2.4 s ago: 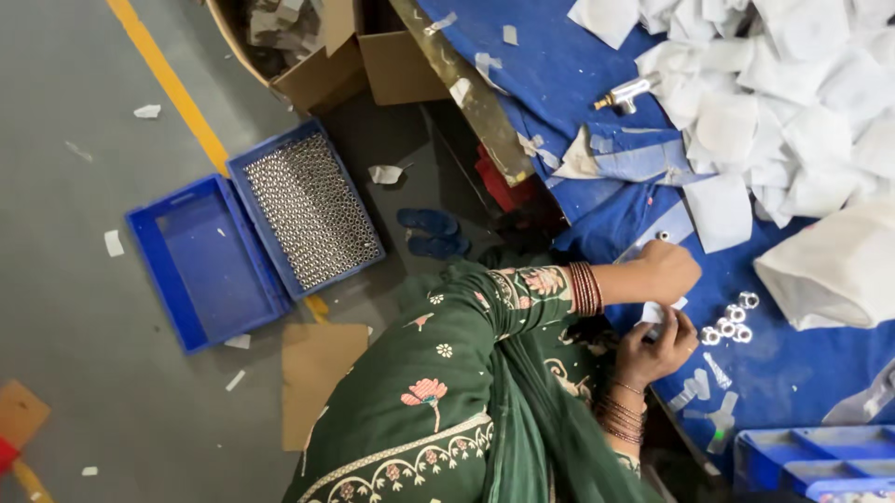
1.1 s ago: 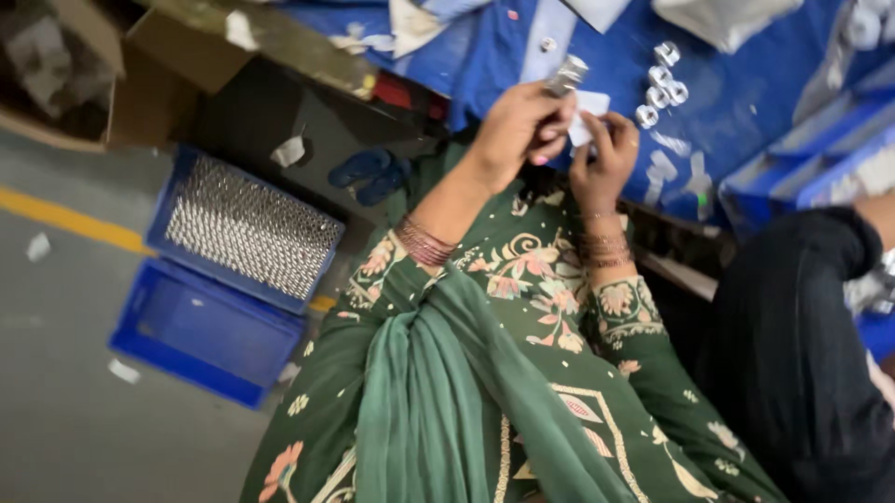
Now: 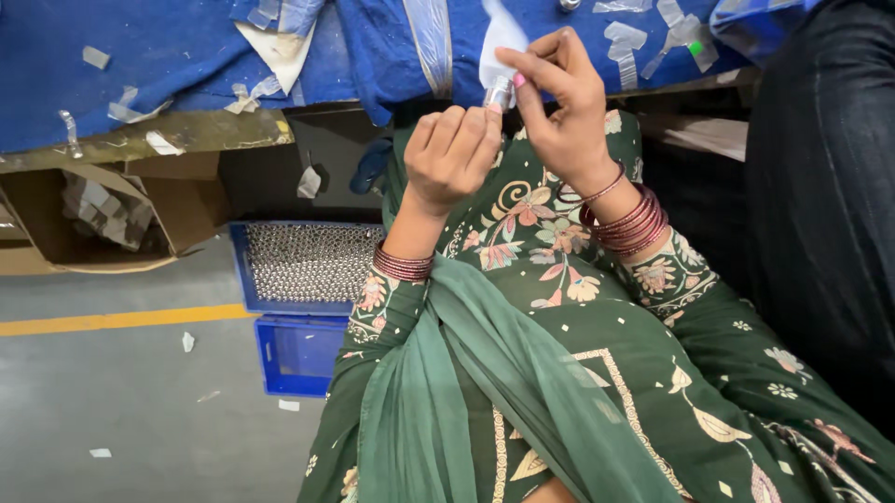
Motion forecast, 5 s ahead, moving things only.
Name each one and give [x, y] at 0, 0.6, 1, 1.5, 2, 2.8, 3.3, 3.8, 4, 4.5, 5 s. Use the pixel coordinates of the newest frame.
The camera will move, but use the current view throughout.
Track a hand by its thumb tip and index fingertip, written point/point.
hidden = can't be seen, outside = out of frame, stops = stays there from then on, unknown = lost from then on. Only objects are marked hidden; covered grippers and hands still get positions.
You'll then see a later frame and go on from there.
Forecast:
small white pouch: [501, 45] [503, 69] [525, 65] [489, 87] [484, 110] [493, 100] [492, 105] [509, 115] outside hidden hidden
left hand: [491, 115]/[490, 105] [489, 101]/[479, 94] [489, 106]/[487, 97] [477, 107]/[474, 79] [471, 104]/[482, 96] [483, 111]/[482, 98] [486, 126]/[471, 108] [487, 126]/[482, 89] [480, 125]/[482, 105] [478, 142]/[481, 128] [493, 111]/[495, 98]
right hand: [522, 80]/[502, 54] [507, 115]/[489, 88] [498, 127]/[492, 109] [497, 121]/[496, 107] [506, 92]/[481, 79] [494, 111]/[481, 84] [497, 116]/[480, 86] [522, 100]/[502, 93] outside outside outside

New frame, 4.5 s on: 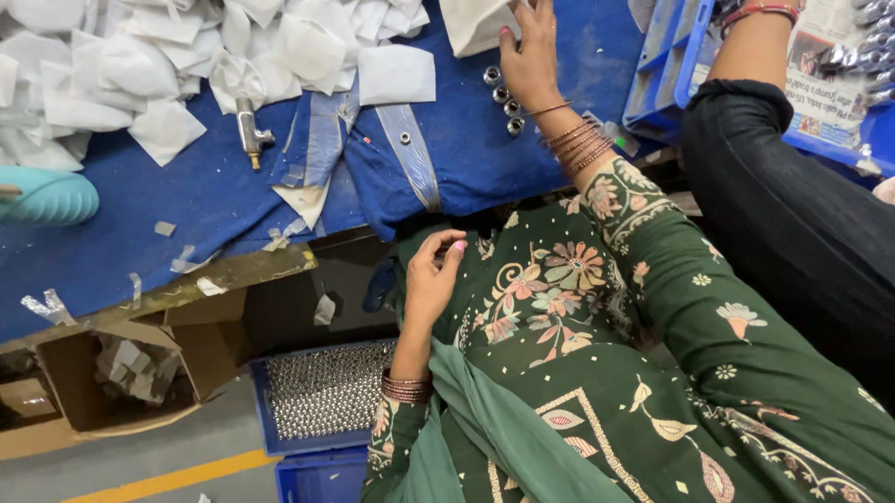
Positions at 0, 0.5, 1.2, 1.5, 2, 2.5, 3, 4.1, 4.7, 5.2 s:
chrome metal fitting: [515, 126] [515, 126] [515, 126] [515, 126] [515, 126] [459, 157] [481, 182] hidden hidden hidden
small white pouch: hidden [519, 63] [503, 166] [522, 156] [549, 138] [524, 146] [509, 155] [490, 208] [503, 205] [502, 205]
left hand: [459, 245]/[460, 234] [465, 221]/[465, 211] [500, 190]/[488, 195] [524, 196]/[515, 192] [492, 141]/[485, 143] [464, 163]/[456, 141] [482, 188]/[500, 195] [479, 204]/[486, 194] [500, 226]/[496, 208] [492, 222]/[491, 208]
right hand: [506, 32]/[506, 4] [554, 89]/[550, 88] [511, 193]/[508, 176] [550, 158]/[542, 142] [557, 166]/[543, 149] [543, 172]/[525, 157] [518, 175]/[511, 162] [514, 191]/[492, 182] [515, 206]/[505, 186] [512, 208]/[499, 183]

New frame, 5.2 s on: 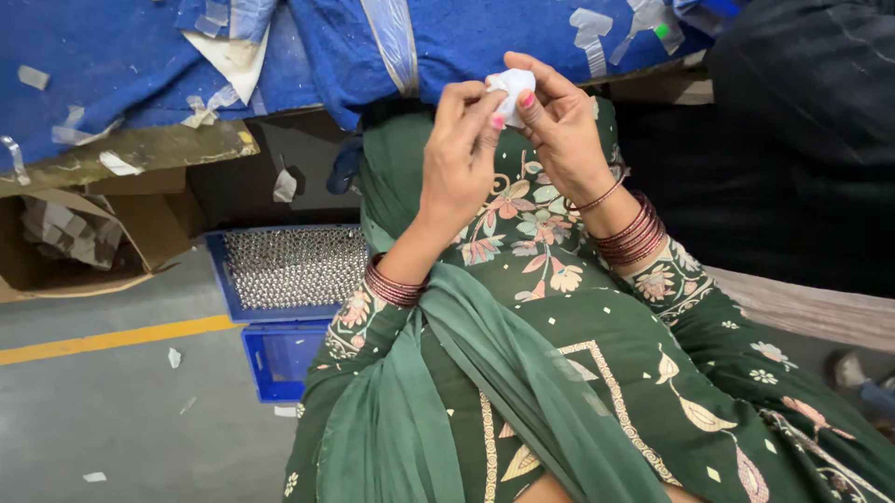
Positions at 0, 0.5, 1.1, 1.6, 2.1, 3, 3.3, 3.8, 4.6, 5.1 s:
small white pouch: hidden hidden hidden hidden hidden hidden [412, 2] [424, 62] [396, 63] [482, 13]
left hand: [495, 116]/[497, 97] [506, 128]/[501, 107] [490, 153]/[495, 141] [481, 154]/[487, 140] [456, 151]/[462, 143] [427, 120]/[435, 110] [366, 44]/[361, 10] [399, 74]/[388, 33] [435, 79]/[423, 84] [457, 55]/[456, 39]
right hand: [521, 99]/[509, 62] [523, 101]/[512, 64] outside outside outside outside outside [449, 48]/[445, 30] [443, 86]/[437, 66] [499, 50]/[498, 12]

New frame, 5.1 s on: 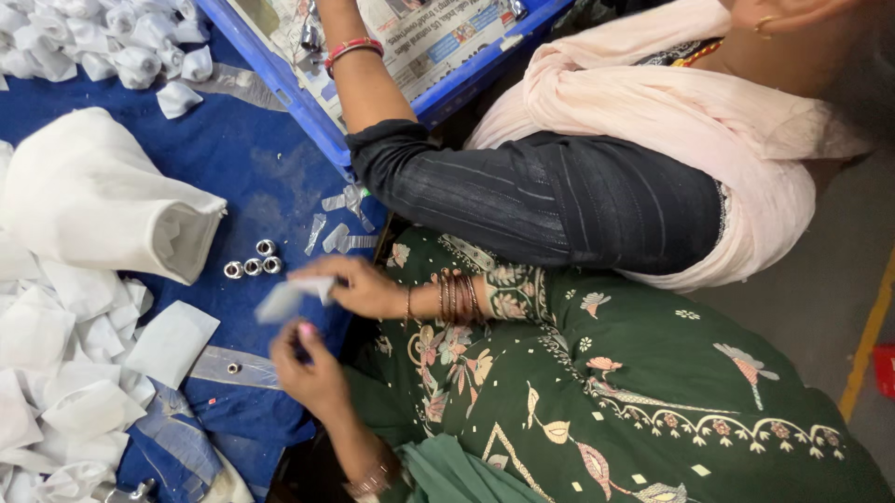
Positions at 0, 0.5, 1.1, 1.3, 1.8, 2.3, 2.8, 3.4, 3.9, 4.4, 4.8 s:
chrome metal fitting: [252, 265] [250, 269] [293, 280] [297, 267] [291, 275] [305, 301] [305, 325] [361, 300] [359, 305] [357, 309] [342, 335]
small white pouch: [291, 296] [299, 264] [302, 261] [306, 260] [325, 249] [325, 241] [330, 232] [329, 254] [338, 249] [337, 255] [287, 288]
left hand: [309, 326]/[299, 320] [261, 278]/[248, 269] [293, 280]/[285, 281] [300, 275]/[287, 264] [306, 281]/[293, 271] [327, 292]/[347, 293] [319, 315]/[308, 317] [371, 295]/[360, 308] [363, 301]/[355, 314] [364, 309]/[352, 315] [353, 332]/[339, 335]
right hand: [324, 292]/[297, 284] [331, 267]/[298, 270] [339, 268]/[301, 265] [337, 263]/[303, 262] [349, 246]/[313, 245] [348, 237]/[312, 237] [344, 228]/[328, 228] [335, 244]/[328, 259] [344, 246]/[335, 252] [346, 251]/[343, 262] [329, 280]/[318, 283]

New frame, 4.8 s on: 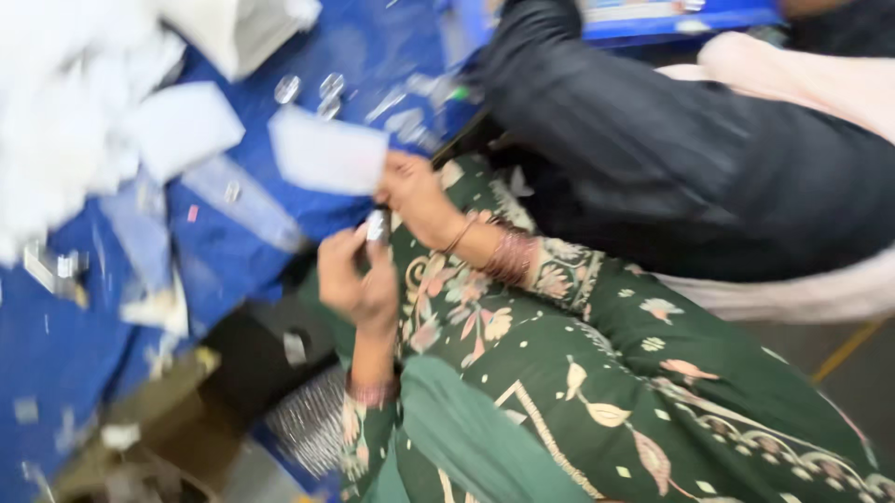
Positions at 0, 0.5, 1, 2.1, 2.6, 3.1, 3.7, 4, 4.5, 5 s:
chrome metal fitting: [376, 226] [351, 231] hidden hidden hidden hidden hidden hidden hidden hidden
small white pouch: [329, 152] [337, 215] [321, 219] [359, 224] [355, 247] [308, 220] [309, 156] [273, 132] [257, 110] [314, 8]
left hand: [373, 231]/[362, 226] [346, 236]/[331, 235] [318, 241]/[300, 222] [350, 261]/[331, 237] [352, 249]/[348, 228] [301, 223]/[284, 212] [305, 184]/[300, 170] [270, 161]/[259, 151] [263, 160]/[260, 149] [192, 182]/[187, 192]
right hand: [373, 169]/[360, 165] [353, 225]/[326, 201] [341, 257]/[321, 237] [351, 271]/[335, 267] [354, 212]/[331, 209] [332, 212]/[312, 203] [302, 163]/[285, 150] [273, 130]/[258, 115] [249, 85]/[229, 68] outside

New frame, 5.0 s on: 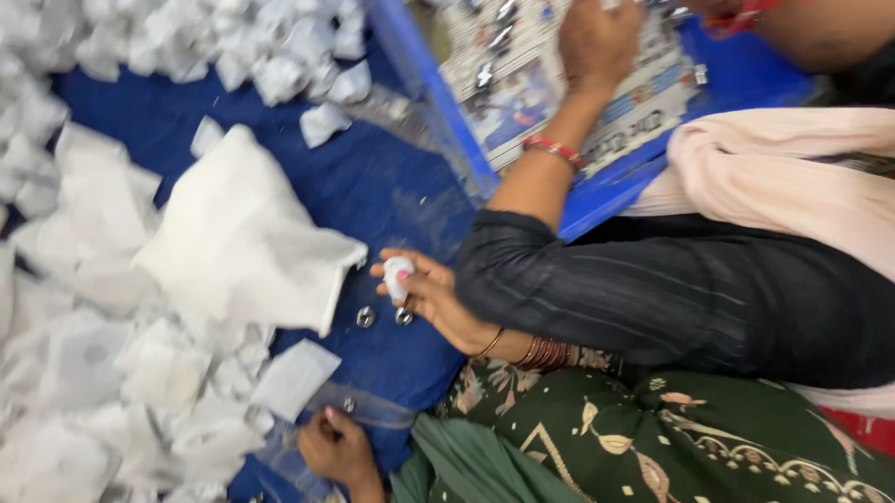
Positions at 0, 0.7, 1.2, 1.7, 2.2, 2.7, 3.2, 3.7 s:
left hand: [331, 410]/[330, 419] [318, 403]/[321, 411] [323, 405]/[327, 413] [324, 409]/[326, 416] [333, 403]/[332, 406] [340, 406]/[340, 408] [348, 403]/[349, 409] [359, 401]/[357, 406]
right hand: [404, 264]/[386, 244] [381, 268]/[369, 242] [406, 267]/[394, 258] [388, 275]/[377, 272] [380, 277]/[370, 275] [391, 270]/[381, 267] [402, 273]/[392, 267] [406, 272]/[395, 268]

